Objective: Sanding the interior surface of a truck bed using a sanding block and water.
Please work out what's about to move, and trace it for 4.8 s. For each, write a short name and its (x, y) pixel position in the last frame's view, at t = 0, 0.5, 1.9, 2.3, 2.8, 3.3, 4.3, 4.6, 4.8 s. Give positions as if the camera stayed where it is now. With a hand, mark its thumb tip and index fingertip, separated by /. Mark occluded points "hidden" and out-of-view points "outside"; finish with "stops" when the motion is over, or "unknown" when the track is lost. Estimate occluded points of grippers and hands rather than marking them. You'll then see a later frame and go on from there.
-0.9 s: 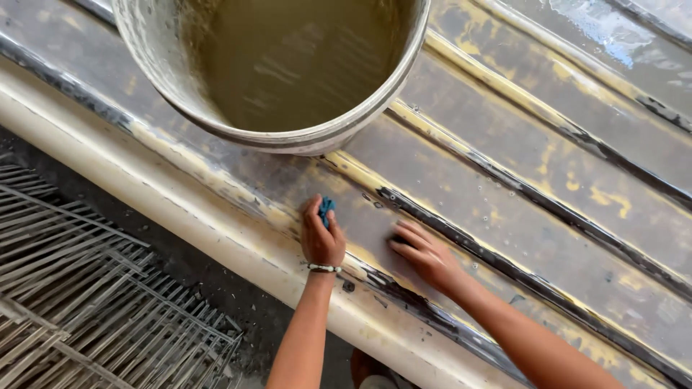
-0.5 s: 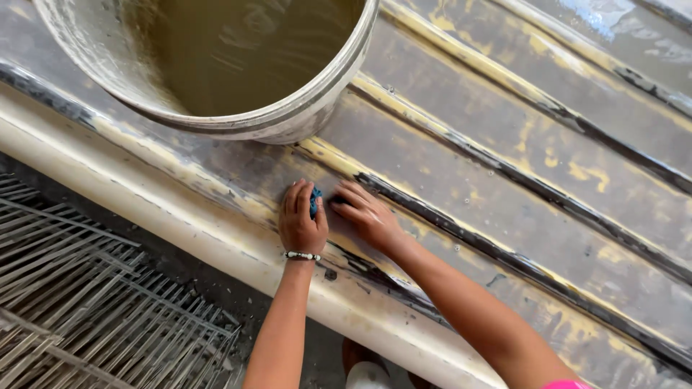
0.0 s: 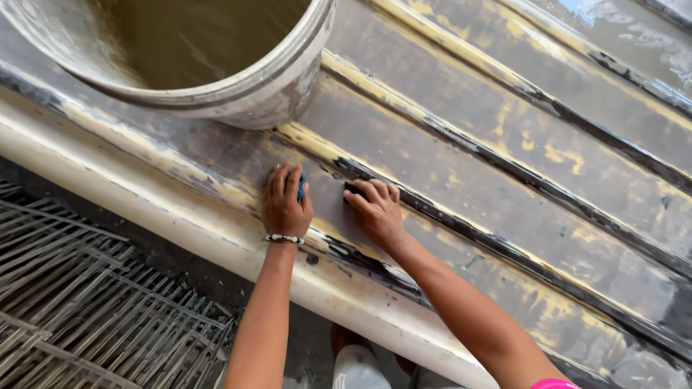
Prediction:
black sanding block: (354, 189) (325, 210) (475, 287) (414, 262) (416, 260) (380, 204) (445, 229) (514, 265) (460, 232)
small blue rag: (302, 187) (302, 184) (368, 226) (365, 225) (364, 223) (359, 219) (391, 228) stops
left hand: (305, 183)/(299, 165) (310, 185)/(307, 165) (371, 220)/(362, 216) (372, 222)/(362, 216) (371, 221)/(363, 214) (371, 213)/(360, 211) (397, 228)/(398, 213) stops
right hand: (360, 210)/(352, 196) (322, 225)/(318, 217) (471, 300)/(463, 289) (411, 277)/(404, 268) (415, 277)/(407, 265) (374, 218)/(376, 207) (446, 233)/(447, 231) (504, 258)/(508, 263) (448, 232)/(448, 226)

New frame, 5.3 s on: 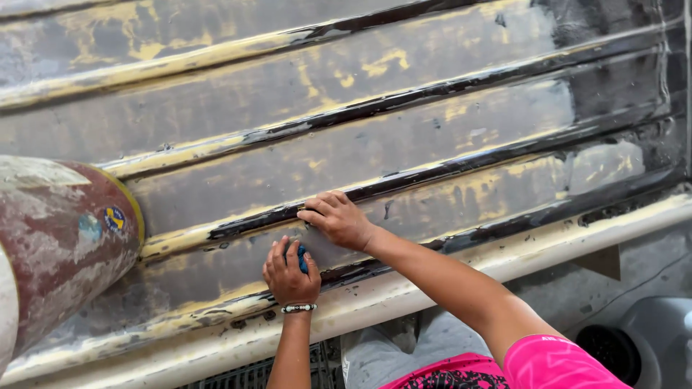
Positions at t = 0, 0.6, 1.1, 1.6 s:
black sanding block: (310, 209) (346, 202) (275, 214) (309, 213)
small blue rag: (302, 258) (302, 263) (305, 263) (276, 260)
left hand: (305, 253)/(295, 241) (305, 260)/(293, 249) (306, 255)/(291, 245) (282, 248)/(272, 251)
right hand: (321, 222)/(306, 212) (349, 216)/(334, 206) (279, 230)/(266, 220) (315, 198)/(302, 199)

